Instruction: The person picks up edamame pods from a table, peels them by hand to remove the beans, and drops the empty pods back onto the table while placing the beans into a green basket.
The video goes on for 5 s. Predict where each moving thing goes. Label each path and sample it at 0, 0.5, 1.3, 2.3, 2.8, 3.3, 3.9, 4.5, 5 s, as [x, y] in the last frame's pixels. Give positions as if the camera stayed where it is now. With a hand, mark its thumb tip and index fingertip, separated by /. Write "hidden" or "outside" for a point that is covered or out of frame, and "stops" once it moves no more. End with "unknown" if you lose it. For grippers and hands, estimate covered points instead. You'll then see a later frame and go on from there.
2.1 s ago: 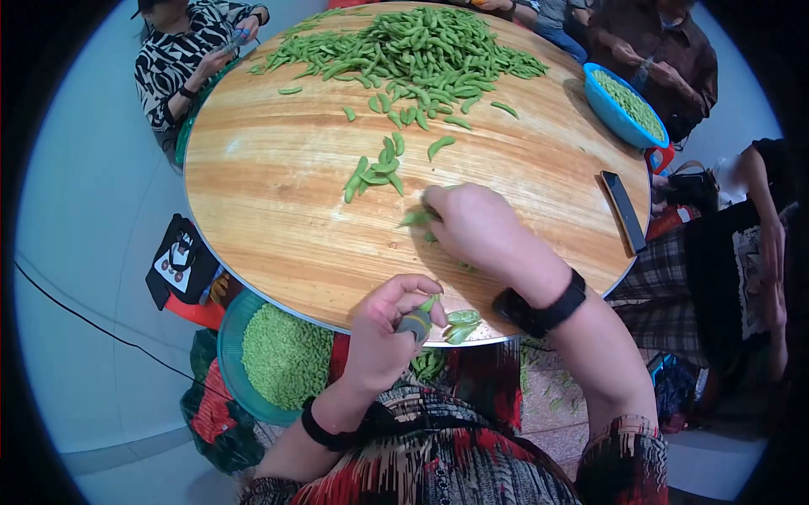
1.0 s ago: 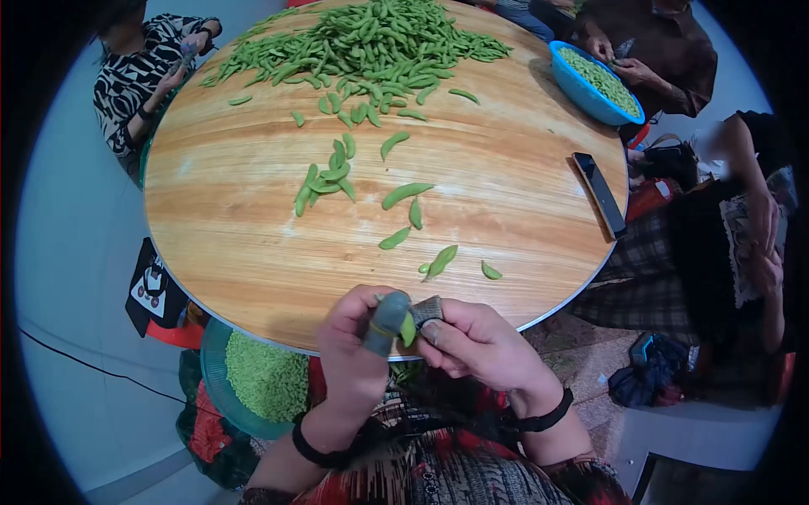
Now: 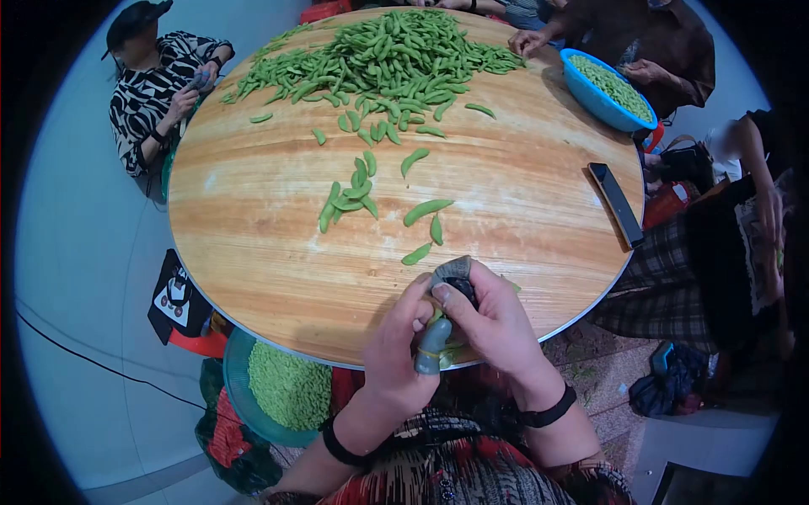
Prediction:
green edamame pod: [436, 314] [441, 343] hidden hidden hidden hidden hidden hidden hidden
long green edamame pod: [427, 210] [427, 210] [426, 199] [409, 307] [417, 315] [392, 267] [388, 277] hidden hidden
short green edamame pod: [436, 229] [436, 229] [436, 229] [436, 229] [436, 229] [436, 229] [436, 229] [416, 275] [414, 320]
left hand: [432, 327]/[420, 276] [417, 349]/[436, 319] [389, 312]/[388, 294] [408, 306]/[417, 301] [414, 307]/[417, 301] [389, 276]/[395, 253] [391, 308]/[392, 269] [347, 305]/[349, 274] [395, 328]/[395, 304]
right hand: [438, 291]/[434, 286] [435, 308]/[428, 308] [449, 209]/[448, 191] [441, 326]/[452, 353] [436, 321]/[436, 341] [413, 303]/[425, 301] [400, 317]/[414, 318] [419, 288]/[438, 278] [428, 324]/[442, 318]

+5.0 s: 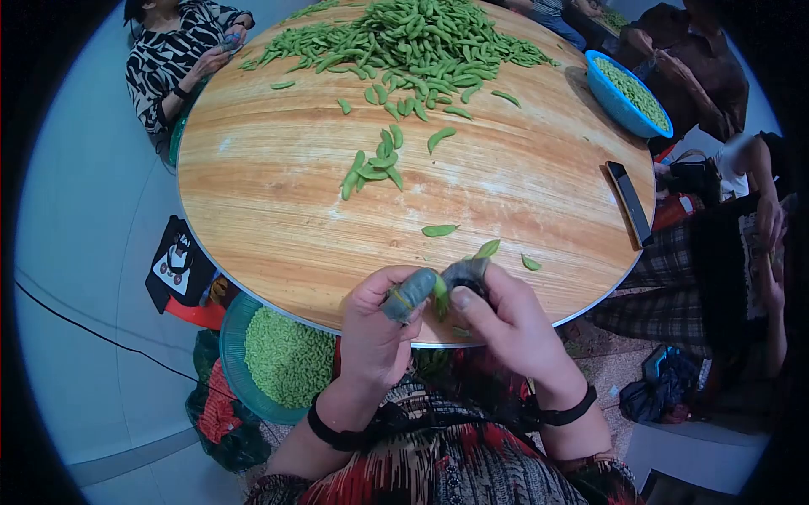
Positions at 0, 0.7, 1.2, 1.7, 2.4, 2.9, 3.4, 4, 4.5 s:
short green edamame pod: [440, 290] [425, 300] hidden hidden hidden hidden hidden hidden hidden
green edamame pod: [440, 230] [440, 230] [437, 230] [452, 280] [445, 314] [441, 300] [450, 381] hidden hidden
green edamame pod: hidden hidden hidden hidden hidden hidden hidden [420, 196] [452, 270]
left hand: [422, 296]/[423, 272] [438, 308]/[442, 291] [427, 330]/[440, 307] [433, 300]/[446, 274] [441, 315]/[449, 304] [435, 308]/[438, 267] [337, 316]/[328, 301] [309, 269]/[297, 238] [435, 272]/[440, 250]
right hand: [456, 294]/[469, 290] [447, 304]/[446, 326] [452, 241]/[459, 226] [465, 279]/[460, 292] [461, 316]/[453, 328] [468, 278]/[469, 279] [432, 363]/[441, 362] [430, 204]/[432, 190] [474, 283]/[483, 319]

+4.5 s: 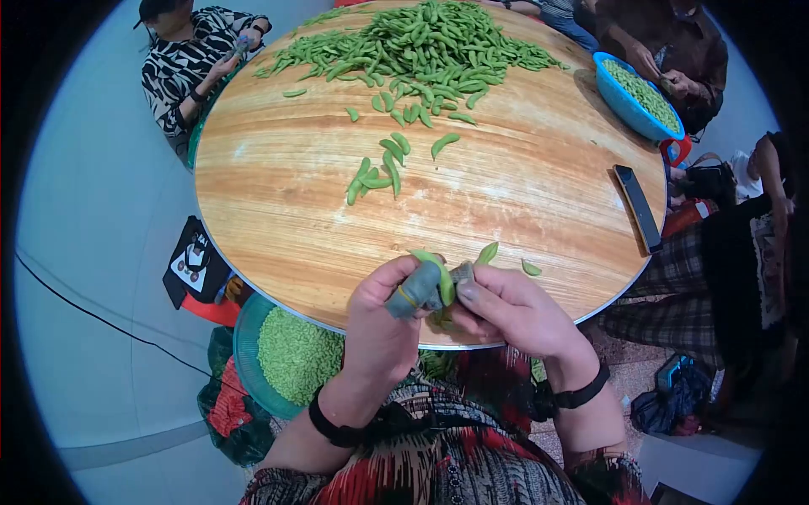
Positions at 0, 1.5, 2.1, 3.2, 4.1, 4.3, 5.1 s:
green edamame pod: [440, 273] [415, 296] [408, 290] [430, 308] hidden hidden hidden
green edamame pod: hidden hidden hidden [398, 164] [418, 274] [417, 279] [401, 287]
left hand: [423, 274]/[431, 253] [394, 288]/[405, 228] [413, 298]/[428, 300] [395, 322]/[427, 294] [400, 258]/[397, 256] [398, 263]/[392, 264] [387, 296]/[400, 267]
right hand: [461, 286]/[470, 322] [428, 311]/[427, 296] [444, 307]/[436, 327] [402, 198]/[416, 186] [431, 273]/[431, 295] [437, 282]/[435, 311] [370, 171]/[375, 168]

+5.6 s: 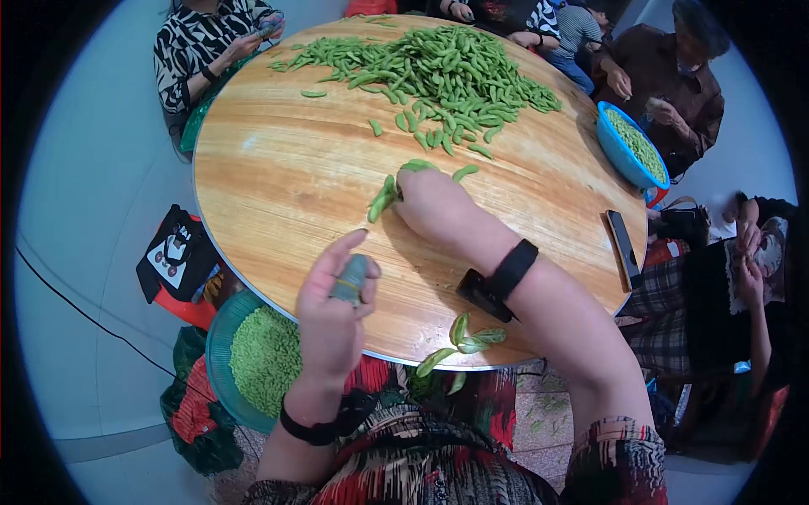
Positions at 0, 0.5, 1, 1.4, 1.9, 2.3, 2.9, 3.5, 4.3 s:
green edamame pod: [389, 189] [407, 238] [432, 305] [443, 318] [399, 303] hidden hidden hidden hidden
plump green edamame pod: [378, 208] [378, 208] [378, 208] [378, 208] [378, 208] [394, 232] [407, 276] [395, 272] [447, 334]
left hand: [364, 269]/[367, 237] [380, 287]/[384, 261] [411, 300]/[419, 288] [429, 310]/[431, 303] [420, 325]/[418, 294] [390, 327]/[398, 289] [445, 351]/[448, 320] [408, 316]/[405, 283] [433, 311]/[437, 307]
right hand: [396, 196]/[408, 192] [423, 214]/[431, 207] [444, 314]/[449, 324] [464, 326]/[462, 354] [434, 308]/[437, 330] [421, 236]/[420, 234] [452, 334]/[450, 328] [415, 289]/[419, 282] [468, 341]/[463, 362]

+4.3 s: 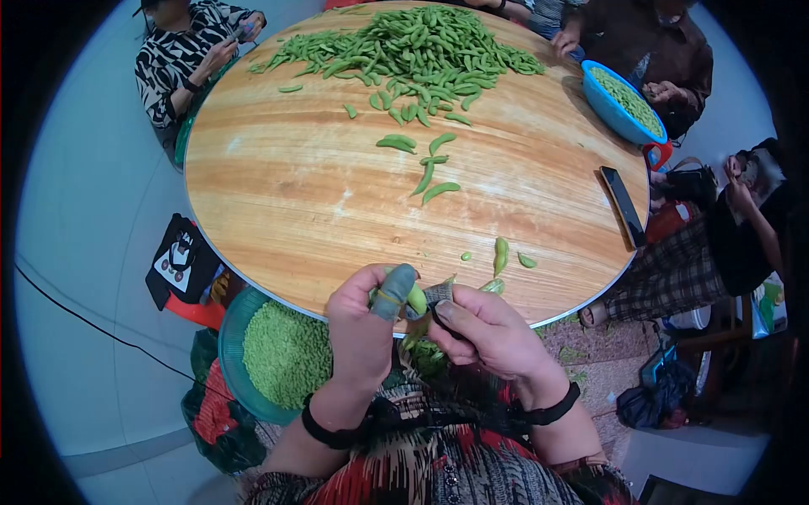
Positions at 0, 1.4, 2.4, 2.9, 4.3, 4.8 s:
curved green edamame pod: [440, 191] [446, 190] [431, 312] [434, 297] hidden hidden
small green edamame pod: [434, 159] [434, 159] [434, 159] [434, 159] [415, 266] [418, 278]
left hand: [403, 276]/[409, 273] [416, 286]/[428, 252] [414, 285]/[425, 285] [422, 293]/[430, 265] [414, 289]/[414, 264] [436, 288]/[428, 269]
right hand: [443, 305]/[439, 328] [462, 204]/[471, 195] [446, 299]/[451, 324] [440, 283]/[444, 306] [443, 286]/[446, 312] [443, 293]/[444, 309]

